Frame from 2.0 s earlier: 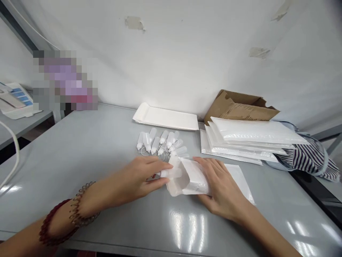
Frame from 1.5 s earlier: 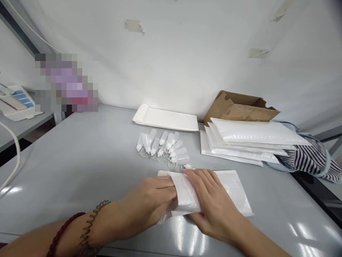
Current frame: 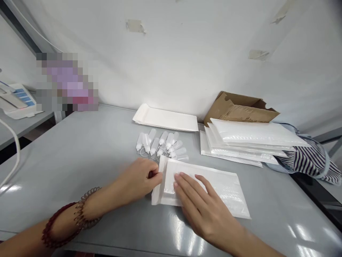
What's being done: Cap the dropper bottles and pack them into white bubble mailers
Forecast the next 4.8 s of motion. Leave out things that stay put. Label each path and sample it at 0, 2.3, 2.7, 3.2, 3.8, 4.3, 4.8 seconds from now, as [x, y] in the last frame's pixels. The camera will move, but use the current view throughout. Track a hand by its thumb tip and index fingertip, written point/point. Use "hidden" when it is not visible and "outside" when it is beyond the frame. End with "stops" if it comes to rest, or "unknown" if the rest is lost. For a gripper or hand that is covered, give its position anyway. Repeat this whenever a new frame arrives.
white bubble mailer: [200, 187] [320, 126] [268, 129] [264, 128] stops
white bubble mailer: [166, 118] [166, 118] [166, 118] [170, 118] [167, 117] [173, 121] [177, 180]
left hand: [159, 173]/[145, 178] [226, 126]/[222, 132] [228, 118]/[221, 130] [166, 121]/[166, 116] [166, 127]/[167, 121] [161, 132]/[157, 141] [174, 214]/[173, 214]
right hand: [188, 199]/[174, 186] [242, 240]/[218, 242] [214, 206]/[206, 200] [202, 189]/[195, 182] [201, 178]/[192, 169] [208, 179]/[200, 171] [182, 215]/[186, 177]

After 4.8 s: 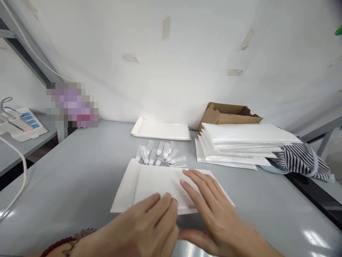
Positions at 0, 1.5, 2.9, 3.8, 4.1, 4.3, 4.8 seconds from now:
white bubble mailer: [172, 189] [198, 203] [225, 190] [204, 201] [203, 204] [200, 204] [200, 201]
small translucent dropper bottle: [190, 170] [190, 170] [176, 174] [172, 197] hidden hidden hidden
left hand: [171, 222]/[171, 222] [178, 202]/[179, 200] [163, 188]/[165, 194] [159, 200]/[158, 202] [168, 203]/[170, 213] [172, 205]/[174, 222] [139, 162]/[149, 154]
right hand: [180, 224]/[181, 185] [189, 217]/[176, 180] [218, 195]/[202, 176] [191, 209]/[180, 175] [188, 213]/[177, 176] [187, 211]/[179, 176] [190, 208]/[180, 175]

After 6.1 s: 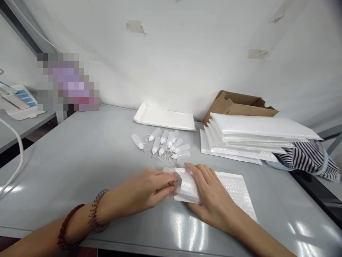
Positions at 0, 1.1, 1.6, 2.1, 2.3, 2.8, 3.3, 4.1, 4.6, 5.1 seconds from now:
white bubble mailer: [209, 191] [205, 190] [206, 186] [206, 186] [206, 190] [205, 193] [206, 195] [212, 187] [216, 186] [217, 184]
small translucent dropper bottle: [174, 181] [186, 192] hidden hidden hidden hidden hidden hidden hidden hidden
small translucent dropper bottle: [137, 141] [131, 139] [167, 179] [158, 185] [158, 196] hidden hidden hidden hidden hidden
left hand: [172, 186]/[175, 189] [136, 147]/[137, 148] [159, 181]/[160, 181] [147, 186]/[151, 190] [154, 193]/[161, 196] [169, 188]/[171, 196] [172, 206]/[177, 217] [166, 173]/[168, 167] [175, 185]/[174, 194] [179, 193]/[188, 186]
right hand: [191, 194]/[183, 166] [193, 194]/[189, 168] [191, 188]/[186, 164] [191, 191]/[184, 167] [189, 193]/[180, 169] [190, 202]/[177, 175] [185, 209]/[173, 180] [184, 191]/[180, 173] [192, 200]/[183, 190] [198, 204]/[188, 201]

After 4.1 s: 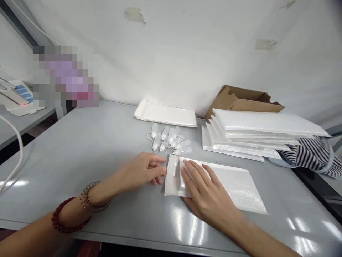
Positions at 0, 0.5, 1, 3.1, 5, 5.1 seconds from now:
white bubble mailer: [214, 184] [218, 183] [219, 181] [252, 174] stops
white bubble mailer: [166, 113] [166, 113] [166, 113] [166, 113] [176, 160] [182, 176]
left hand: [167, 170]/[169, 164] [176, 182]/[175, 191] [180, 190]/[189, 182] [224, 170]/[223, 180] [169, 178]/[162, 186] [182, 199]/[171, 206]
right hand: [186, 187]/[181, 170] [193, 196]/[184, 186] [199, 201]/[189, 198] [201, 217]/[198, 219] [228, 206]/[221, 203] unknown

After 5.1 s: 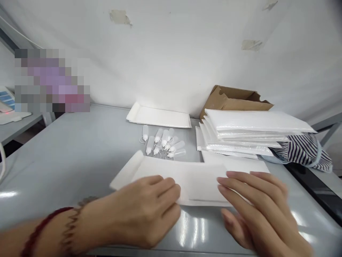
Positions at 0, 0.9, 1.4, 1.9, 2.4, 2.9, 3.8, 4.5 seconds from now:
white bubble mailer: [174, 181] [186, 192] [195, 196] [193, 184] [189, 180] [193, 179] [196, 183] [195, 182]
small translucent dropper bottle: [145, 132] [145, 133] [140, 131] [141, 166] hidden hidden hidden hidden
small translucent dropper bottle: [150, 145] [150, 145] [150, 145] [150, 145] [150, 145] [150, 145] [142, 140] [142, 137]
left hand: [173, 205]/[163, 212] [144, 137]/[142, 135] [137, 135]/[136, 135] [137, 167]/[138, 170] [160, 169]/[166, 170] [161, 175]/[169, 170] [134, 146]/[130, 152] [132, 145]/[130, 150]

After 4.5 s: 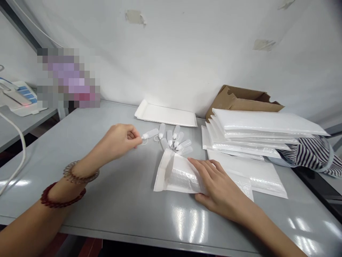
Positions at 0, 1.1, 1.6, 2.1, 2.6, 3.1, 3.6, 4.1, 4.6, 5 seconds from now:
white bubble mailer: [203, 177] [205, 186] [202, 186] [203, 183] [205, 176] [208, 179] [209, 181] [205, 189] [201, 185] [208, 191]
small translucent dropper bottle: [165, 144] [165, 144] [166, 149] [161, 149] [168, 156] [171, 165] hidden hidden hidden hidden
left hand: [141, 141]/[138, 145] [168, 186]/[166, 182] [157, 151]/[166, 149] [156, 152]/[163, 148] [165, 158]/[166, 155] [170, 166]/[169, 167] [166, 164]/[174, 168] [170, 188]/[162, 198] [156, 152]/[159, 152] [169, 169]/[168, 178]
right hand: [201, 187]/[187, 162] [197, 196]/[183, 166] [201, 193]/[187, 166] [201, 191]/[187, 164] [202, 185]/[193, 157] [199, 183]/[192, 156] [200, 187]/[187, 162] [195, 202]/[182, 170] [186, 197]/[187, 173] [179, 204]/[175, 185]

